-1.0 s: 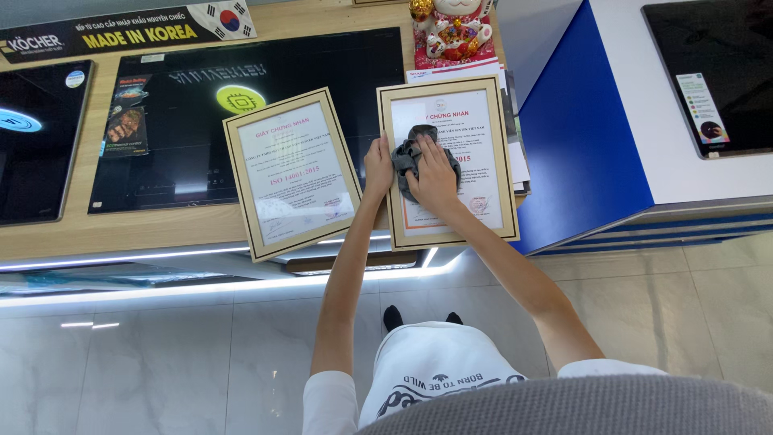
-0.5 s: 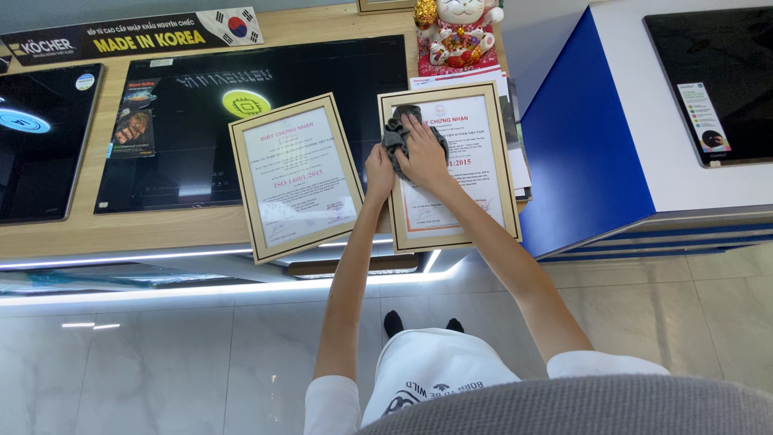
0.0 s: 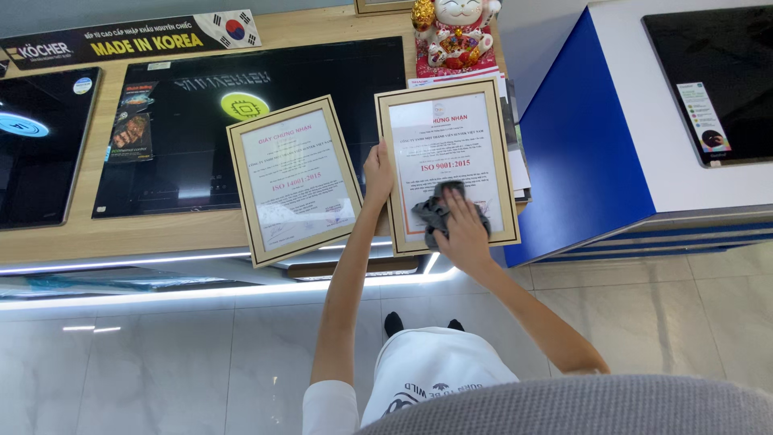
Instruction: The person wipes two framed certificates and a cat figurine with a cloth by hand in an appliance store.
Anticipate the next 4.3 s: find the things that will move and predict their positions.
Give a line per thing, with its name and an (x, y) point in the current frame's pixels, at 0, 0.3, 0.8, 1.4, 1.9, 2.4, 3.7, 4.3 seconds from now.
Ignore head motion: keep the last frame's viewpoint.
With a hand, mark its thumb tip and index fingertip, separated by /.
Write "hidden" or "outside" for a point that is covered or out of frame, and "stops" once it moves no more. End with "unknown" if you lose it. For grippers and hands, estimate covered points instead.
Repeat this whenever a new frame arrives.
dark gray cloth: (448, 214) (481, 179) (437, 128) (403, 134) (467, 156) (453, 138) (481, 129) (426, 122)
right hand: (438, 231)/(450, 210) (469, 190)/(485, 170) (418, 137)/(438, 111) (393, 146)/(399, 127) (457, 168)/(472, 149) (435, 146)/(451, 123) (466, 139)/(483, 99) (407, 126)/(414, 99)

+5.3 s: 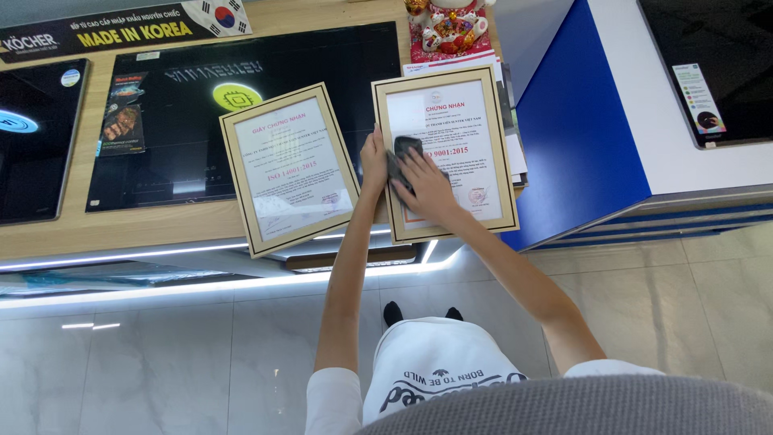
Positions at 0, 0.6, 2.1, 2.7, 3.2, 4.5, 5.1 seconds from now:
dark gray cloth: (408, 170) (409, 178) (398, 154) (400, 120) (468, 117) (456, 122) (427, 147)
right hand: (396, 184)/(400, 160) (392, 188)/(394, 159) (384, 156)/(391, 121) (389, 114)/(403, 84) (450, 115)/(465, 85) (439, 121)/(459, 95) (408, 155)/(422, 123)

